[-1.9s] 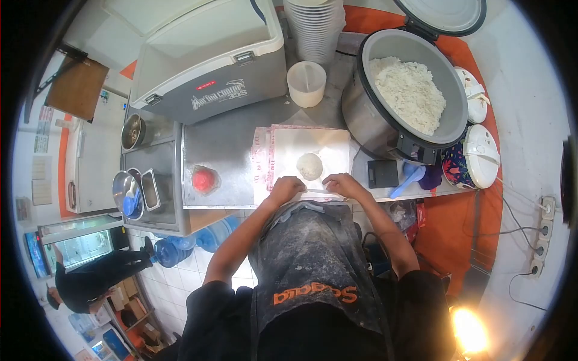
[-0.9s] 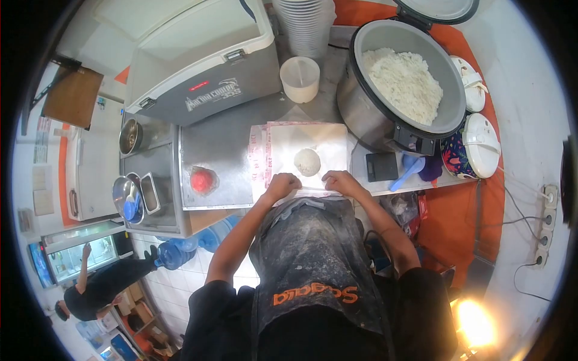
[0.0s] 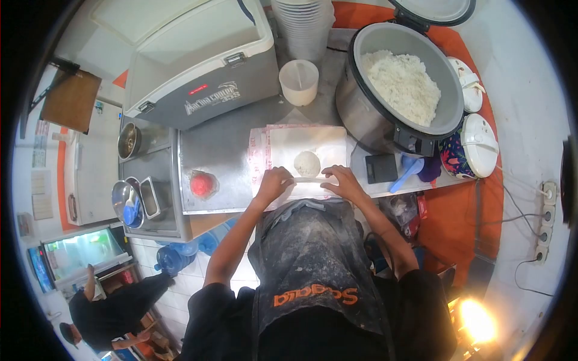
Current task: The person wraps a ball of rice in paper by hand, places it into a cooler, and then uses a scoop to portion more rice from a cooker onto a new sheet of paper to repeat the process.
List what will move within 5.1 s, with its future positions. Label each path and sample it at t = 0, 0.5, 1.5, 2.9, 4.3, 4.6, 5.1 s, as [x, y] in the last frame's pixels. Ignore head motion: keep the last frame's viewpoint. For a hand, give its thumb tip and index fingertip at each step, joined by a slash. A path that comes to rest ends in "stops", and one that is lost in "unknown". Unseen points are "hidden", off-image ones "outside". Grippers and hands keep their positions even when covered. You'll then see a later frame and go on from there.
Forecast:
left hand: [292, 179]/[291, 177] [282, 162]/[280, 162] [323, 187]/[312, 163] [318, 182]/[310, 160] [318, 181]/[311, 162] [305, 150]/[305, 137] [310, 150]/[308, 149]
right hand: [326, 180]/[325, 172] [324, 178]/[326, 169] [335, 132]/[333, 120] [334, 129]/[329, 121] [336, 149]/[336, 145] [339, 150]/[337, 147] [314, 167]/[319, 159]

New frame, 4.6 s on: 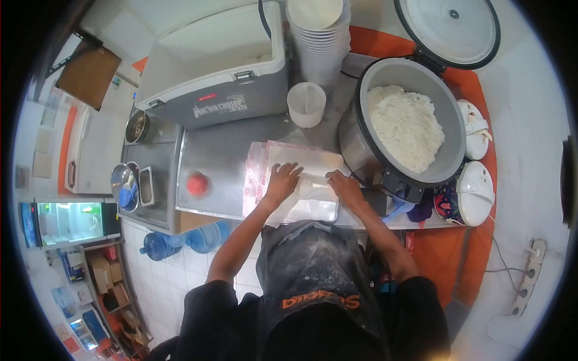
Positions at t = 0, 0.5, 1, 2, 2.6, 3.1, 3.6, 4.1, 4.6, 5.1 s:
rice ball with white paper wrapper: [305, 184] [300, 182] [299, 180] [299, 182] [301, 182] [300, 182] [299, 184] [300, 182] [300, 183] [317, 173]
left hand: [298, 174]/[301, 161] [303, 175]/[302, 173] [302, 175]/[302, 173] [299, 182]/[301, 177] [296, 188]/[295, 187] [292, 186]/[291, 185] [285, 195]/[285, 184] [284, 179]/[285, 178] [285, 183]/[286, 180] [293, 186]/[298, 182]
right hand: [331, 180]/[330, 177] [304, 191]/[310, 185] [302, 188]/[305, 186] [305, 180]/[310, 177] [337, 186]/[335, 186] [318, 186]/[319, 183] [317, 191]/[316, 184] [316, 183]/[317, 181] [314, 181]/[313, 180] [329, 164]/[333, 155]

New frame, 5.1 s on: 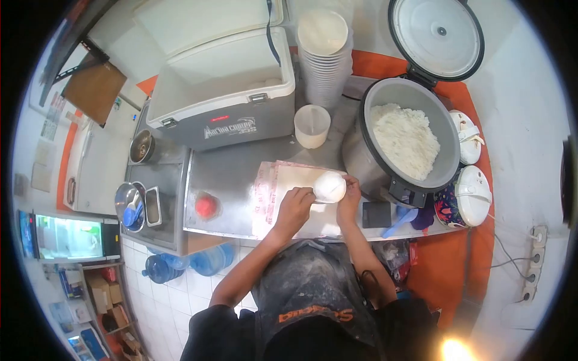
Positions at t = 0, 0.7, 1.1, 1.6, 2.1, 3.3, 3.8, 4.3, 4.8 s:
rice ball with white paper wrapper: [330, 188] [285, 177] [225, 116] [230, 89] [257, 104] hidden hidden hidden hidden
blue plastic rice scoop: [401, 219] [401, 219] [401, 219] [401, 219] [401, 219] [461, 209] [402, 110] [394, 126] [391, 144]
left hand: [309, 200]/[314, 196] [263, 178]/[269, 171] [227, 143]/[212, 112] [234, 84]/[230, 87] [261, 99]/[256, 103] [230, 193]/[232, 190] [376, 173]/[364, 141] [390, 176]/[363, 143] [390, 179]/[363, 144]
right hand: [339, 179]/[342, 171] [292, 159]/[281, 158] [223, 104]/[236, 101] [279, 126]/[284, 122] [307, 167]/[308, 169] [452, 220]/[465, 218] [408, 112]/[411, 106] [402, 127]/[401, 121] [400, 144]/[398, 140]

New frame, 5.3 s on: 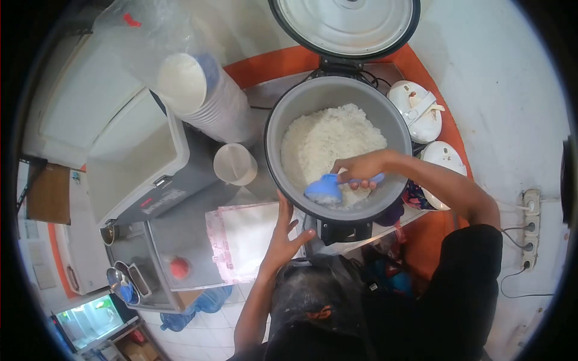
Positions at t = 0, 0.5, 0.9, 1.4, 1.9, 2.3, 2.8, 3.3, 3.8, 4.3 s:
blue plastic rice scoop: [330, 187] [333, 168] [319, 175] [323, 188] [329, 189] [344, 152] [287, 253] [260, 243] [259, 246] [339, 239]
rice ball with white paper wrapper: hidden hidden hidden hidden hidden [330, 149] [277, 247] [269, 246] [264, 245] [260, 245]
left hand: [313, 230]/[278, 191] [306, 237]/[281, 200] [325, 253]/[310, 217] [327, 254]/[316, 217] [326, 252]/[315, 217] [290, 255]/[284, 228] [248, 269]/[244, 253] [246, 272]/[243, 259] [247, 268]/[244, 251] [250, 274]/[245, 255]
right hand: [339, 178]/[336, 176] [347, 167]/[344, 158] [330, 171]/[328, 160] [332, 182]/[330, 181] [340, 181]/[335, 180] [363, 149]/[358, 158] [302, 258]/[294, 265] [268, 255]/[263, 243] [267, 256]/[263, 243] [340, 252]/[352, 242]

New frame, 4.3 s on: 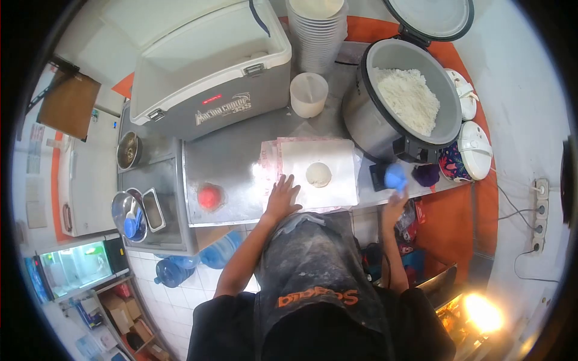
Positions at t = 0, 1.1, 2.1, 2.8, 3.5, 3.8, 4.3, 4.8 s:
blue plastic rice scoop: [396, 179] [408, 177] stops
left hand: [299, 206]/[299, 184] [296, 203]/[295, 199] [295, 177]/[292, 179] [331, 202]/[325, 176] [333, 199]/[323, 174] [326, 199]/[321, 174] [319, 198]/[322, 174] [318, 198]/[321, 175]
right hand: [396, 190]/[407, 182] [346, 198]/[337, 194] [343, 174]/[345, 172] [345, 160]/[345, 157] [352, 168]/[350, 172] [350, 164]/[354, 161] [343, 157]/[354, 148] [346, 162]/[355, 150]

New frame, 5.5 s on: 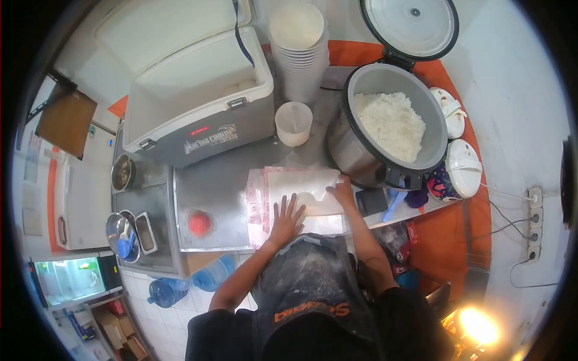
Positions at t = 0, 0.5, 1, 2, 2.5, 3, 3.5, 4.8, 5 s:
rice ball with white paper wrapper: [304, 200] [301, 201] [307, 197] [305, 199] [306, 201] [304, 203] [302, 203] [323, 176] [324, 178]
left hand: [302, 224]/[304, 204] [304, 224]/[304, 203] [297, 196]/[300, 186] [303, 201]/[304, 196] [303, 207]/[302, 205] [296, 207]/[295, 205] [290, 210]/[290, 206] [310, 192]/[310, 190] [307, 193]/[307, 190]
right hand: [327, 187]/[338, 174] [322, 188]/[325, 173] [336, 186]/[335, 182] [312, 194]/[314, 182] [318, 197]/[313, 199] [316, 212]/[319, 200] [321, 203]/[320, 200] [321, 180]/[315, 171] [339, 171]/[320, 173]

